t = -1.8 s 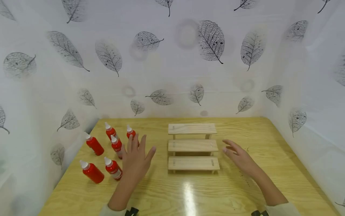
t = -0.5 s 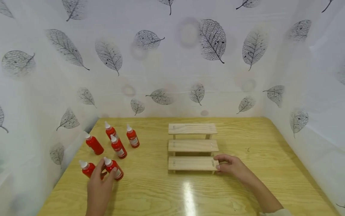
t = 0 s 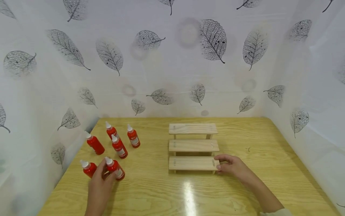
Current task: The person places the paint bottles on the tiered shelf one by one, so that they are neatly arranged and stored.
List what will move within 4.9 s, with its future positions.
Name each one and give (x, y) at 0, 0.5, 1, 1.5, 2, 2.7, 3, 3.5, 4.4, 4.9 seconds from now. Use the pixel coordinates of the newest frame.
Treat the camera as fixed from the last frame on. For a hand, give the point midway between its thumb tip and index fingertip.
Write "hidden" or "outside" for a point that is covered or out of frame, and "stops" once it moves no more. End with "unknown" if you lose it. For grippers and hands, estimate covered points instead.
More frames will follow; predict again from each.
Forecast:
red paint bottle with white cap: (115, 169) (134, 156) (161, 135) (192, 123) (203, 119) stops
left hand: (111, 164) (131, 149) (159, 129) (193, 115) (204, 111) (185, 115) (162, 121) (128, 130) (115, 140) (116, 142)

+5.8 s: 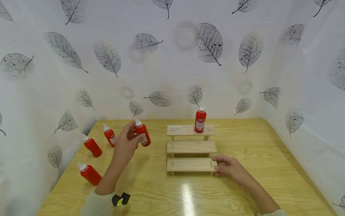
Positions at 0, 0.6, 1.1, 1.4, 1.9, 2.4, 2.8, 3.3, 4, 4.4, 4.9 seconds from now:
red paint bottle with white cap: (142, 134) (174, 122) (182, 120) stops
red paint bottle with white cap: (91, 175) (91, 175) (91, 175) (91, 175) (91, 175) (91, 175) (91, 175) (91, 175) (91, 175) (91, 174) (111, 163)
left hand: (141, 128) (174, 116) (183, 113) (183, 113) (160, 124) (126, 140) (93, 150) (76, 163) (84, 169) (85, 169) (107, 158)

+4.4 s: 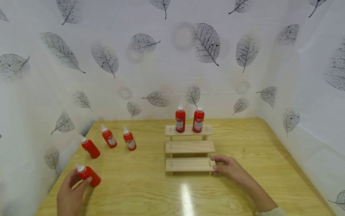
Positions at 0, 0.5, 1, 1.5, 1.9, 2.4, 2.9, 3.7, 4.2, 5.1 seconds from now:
red paint bottle with white cap: (89, 176) (109, 164) (141, 150) (176, 142) (193, 140) (199, 138) stops
left hand: (83, 171) (106, 159) (139, 146) (175, 139) (194, 136) (201, 134) (192, 137) (112, 146) (82, 145) (86, 144)

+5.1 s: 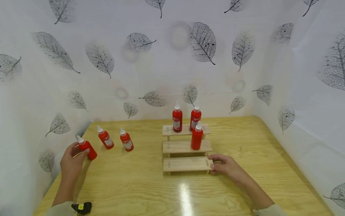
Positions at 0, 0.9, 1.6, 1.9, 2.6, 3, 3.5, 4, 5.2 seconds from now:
red paint bottle with white cap: (87, 149) (114, 146) (155, 140) (168, 140) (179, 136) stops
left hand: (81, 145) (110, 142) (154, 136) (168, 135) (179, 132) (174, 132) (134, 132) (118, 134) (123, 134)

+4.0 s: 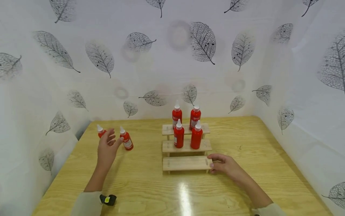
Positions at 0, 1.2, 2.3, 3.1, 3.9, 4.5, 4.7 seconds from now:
red paint bottle with white cap: (126, 140) (126, 139) (158, 143) (182, 153) (198, 154) stops
left hand: (117, 133) (123, 133) (158, 138) (182, 146) (200, 149) (192, 150) (178, 146)

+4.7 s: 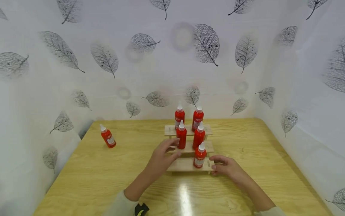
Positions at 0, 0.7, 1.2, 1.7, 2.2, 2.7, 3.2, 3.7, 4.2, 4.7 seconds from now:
red paint bottle with white cap: (108, 137) (108, 137) (108, 138) (109, 137) (108, 137) (112, 137) (131, 139) (157, 144) (171, 152) (183, 156)
left hand: (180, 147) (119, 133) (102, 129) (103, 129) (103, 129) (107, 130) (127, 132) (155, 138) (171, 144) (182, 149)

